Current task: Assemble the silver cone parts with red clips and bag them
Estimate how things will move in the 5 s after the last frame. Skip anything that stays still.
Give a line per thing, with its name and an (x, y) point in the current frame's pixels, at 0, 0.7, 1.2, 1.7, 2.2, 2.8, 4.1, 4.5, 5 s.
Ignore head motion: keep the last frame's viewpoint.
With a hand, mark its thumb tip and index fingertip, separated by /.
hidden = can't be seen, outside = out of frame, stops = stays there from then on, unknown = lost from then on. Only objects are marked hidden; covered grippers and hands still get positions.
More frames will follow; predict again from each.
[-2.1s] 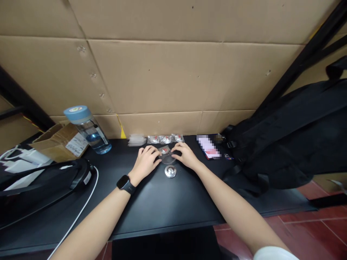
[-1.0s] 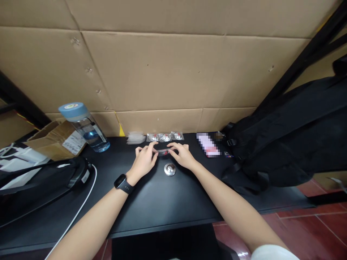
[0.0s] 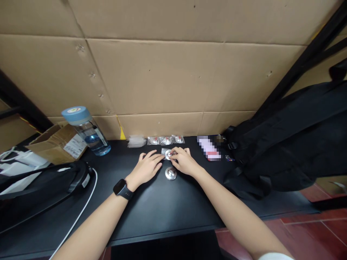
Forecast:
clear bag of assembled cones: (168, 154) (174, 148) (175, 144) stops
silver cone: (171, 173) (171, 173) (171, 173) (170, 174) (167, 159) (163, 162) (179, 157) stops
red clip: hidden hidden hidden (146, 166) (158, 160) (161, 161) hidden hidden hidden
left hand: (161, 164)/(166, 158) (151, 158)/(156, 156) (143, 161)/(145, 160) (145, 165)/(147, 166) (157, 160)/(158, 162) (161, 163)/(162, 163) (141, 157)/(142, 158) (144, 161)/(144, 161) (146, 157)/(147, 159)
right hand: (171, 160)/(169, 161) (174, 158)/(173, 155) (173, 169)/(168, 160) (174, 180)/(166, 175) (169, 167)/(166, 156) (163, 171)/(164, 160) (182, 154)/(184, 159) (176, 163)/(176, 161) (174, 179)/(166, 174)

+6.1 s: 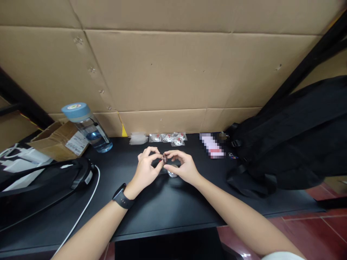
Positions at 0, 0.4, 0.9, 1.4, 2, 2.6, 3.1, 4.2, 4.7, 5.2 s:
silver cone: hidden hidden hidden hidden (181, 155) (170, 158) (166, 159) (172, 155) (176, 149) (179, 146)
silver cone: (165, 159) (164, 159) (165, 160) (168, 163) (159, 160) (164, 159) (165, 159) (170, 156) (175, 149) (179, 147)
red clip: hidden hidden hidden hidden (181, 154) (175, 157) (169, 158) (175, 155) (180, 150) (183, 146)
red clip: (163, 158) (163, 159) (165, 161) (167, 163) (163, 163) (161, 160) (162, 159) (166, 156) (171, 149) hidden
small clear plastic bag: hidden hidden hidden hidden hidden hidden hidden hidden (138, 137) (169, 151)
left hand: (163, 160)/(165, 160) (163, 161)/(164, 161) (162, 162)/(164, 163) (166, 165)/(168, 162) (163, 163)/(165, 162) (161, 159)/(162, 161) (162, 159)/(163, 159) (139, 150)/(142, 147) (141, 146)/(143, 141) (165, 159)/(167, 160)
right hand: (165, 168)/(168, 160) (164, 169)/(168, 161) (168, 162)/(166, 165) (169, 161)/(169, 165) (174, 156)/(172, 152) (174, 157)/(173, 158) (168, 160)/(169, 159) (170, 163)/(170, 151) (174, 156)/(175, 145) (178, 152)/(179, 143)

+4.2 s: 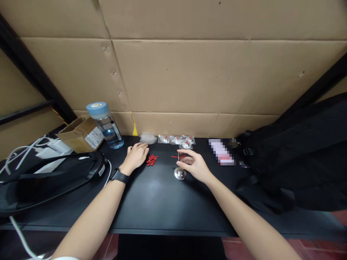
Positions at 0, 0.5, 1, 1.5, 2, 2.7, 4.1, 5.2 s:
silver cone: (179, 157) (185, 151) (190, 149) (187, 156) (183, 154) (179, 152) (172, 156) (173, 148)
silver cone: (178, 157) (183, 151) (187, 149) hidden hidden hidden hidden hidden
red clip: (183, 157) (188, 152) (191, 149) (187, 155) (184, 153) hidden hidden hidden
red clip: (174, 157) (179, 151) hidden hidden hidden hidden hidden hidden
small clear plastic bag: hidden (149, 136) (178, 152) (175, 150) (173, 150) (175, 152) (172, 156) (173, 148)
left hand: (148, 148)/(150, 147) (151, 145)/(153, 140) (172, 160)/(174, 161) (178, 164)/(181, 160) (178, 166)/(181, 162) (173, 168)/(178, 167) (172, 160)/(171, 157) (167, 151)/(169, 147)
right hand: (177, 164)/(178, 152) (183, 157)/(183, 147) (186, 154)/(187, 145) (186, 163)/(185, 157) (181, 161)/(185, 159) (178, 153)/(182, 152) (180, 162)/(174, 158) (172, 160)/(171, 158)

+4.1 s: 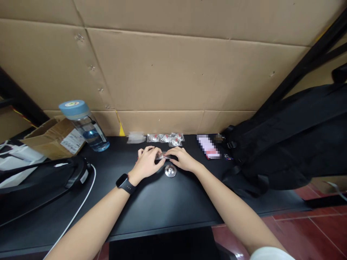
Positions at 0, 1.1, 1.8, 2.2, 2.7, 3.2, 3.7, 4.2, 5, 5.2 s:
silver cone: (162, 155) (163, 148) (162, 144) stops
silver cone: (170, 170) (170, 170) (170, 171) (169, 158) (167, 154) (166, 155) (165, 157) (167, 156) (172, 158) (174, 159)
red clip: hidden hidden hidden (148, 157) (157, 156) (163, 157) (163, 157) (166, 157) hidden hidden
small clear plastic bag: (162, 155) (163, 147) (162, 144) stops
left hand: (162, 159)/(162, 156) (156, 150)/(159, 146) (146, 157)/(146, 158) (149, 154)/(148, 157) (157, 153)/(157, 155) (161, 156)/(161, 155) (162, 158)/(160, 154) (162, 158)/(162, 154) (161, 158)/(162, 161) (162, 159)/(163, 160)
right hand: (170, 161)/(164, 157) (163, 159)/(161, 157) (173, 177)/(166, 170) (170, 166)/(166, 157) (169, 162)/(167, 150) (167, 162)/(167, 149) (164, 167)/(166, 156) (170, 158)/(169, 161) (174, 179)/(168, 171) (175, 176)/(167, 169)

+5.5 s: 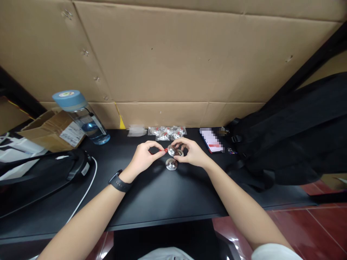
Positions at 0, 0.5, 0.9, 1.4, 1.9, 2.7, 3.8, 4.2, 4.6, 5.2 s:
left hand: (165, 152)/(164, 151) (166, 152)/(165, 151) (167, 152)/(162, 149) (168, 154)/(169, 154) (166, 153)/(165, 151) (166, 153)/(165, 153) (168, 152)/(160, 146) (168, 152)/(159, 145) (168, 153)/(159, 147) (167, 151)/(165, 144)
right hand: (175, 159)/(172, 147) (168, 160)/(171, 147) (167, 161)/(170, 147) (172, 162)/(170, 144) (173, 162)/(171, 145) (170, 163)/(171, 148) (168, 162)/(168, 150) (171, 156)/(167, 151) (171, 153)/(168, 152) (171, 152)/(169, 153)

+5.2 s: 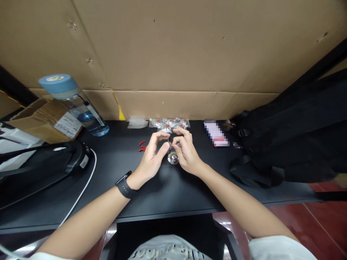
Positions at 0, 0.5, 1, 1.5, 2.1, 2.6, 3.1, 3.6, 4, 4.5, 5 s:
silver cone: hidden hidden hidden (181, 148) (181, 146) (181, 146) (181, 146) (181, 146) (182, 146) (177, 142) (173, 142)
small clear plastic bag: hidden hidden hidden hidden hidden (136, 122) (137, 127) (162, 137) hidden hidden hidden
left hand: (170, 145)/(168, 138) (171, 153)/(171, 143) (168, 147)/(171, 140) (168, 145)/(169, 146) (149, 139)/(151, 137) (141, 134)/(144, 132) (132, 128)/(137, 125) (161, 141)/(169, 139) (164, 146)/(166, 147) (166, 141)/(166, 142) (168, 141)/(168, 142)
right hand: (174, 146)/(173, 147) (175, 147)/(173, 150) (175, 144)/(174, 147) (179, 147)/(176, 143) (183, 146)/(183, 147) (183, 144)/(184, 146) (183, 145)/(184, 147) (184, 146)/(185, 146) (187, 146)/(185, 147) (176, 142)/(177, 143) (176, 141)/(177, 140)

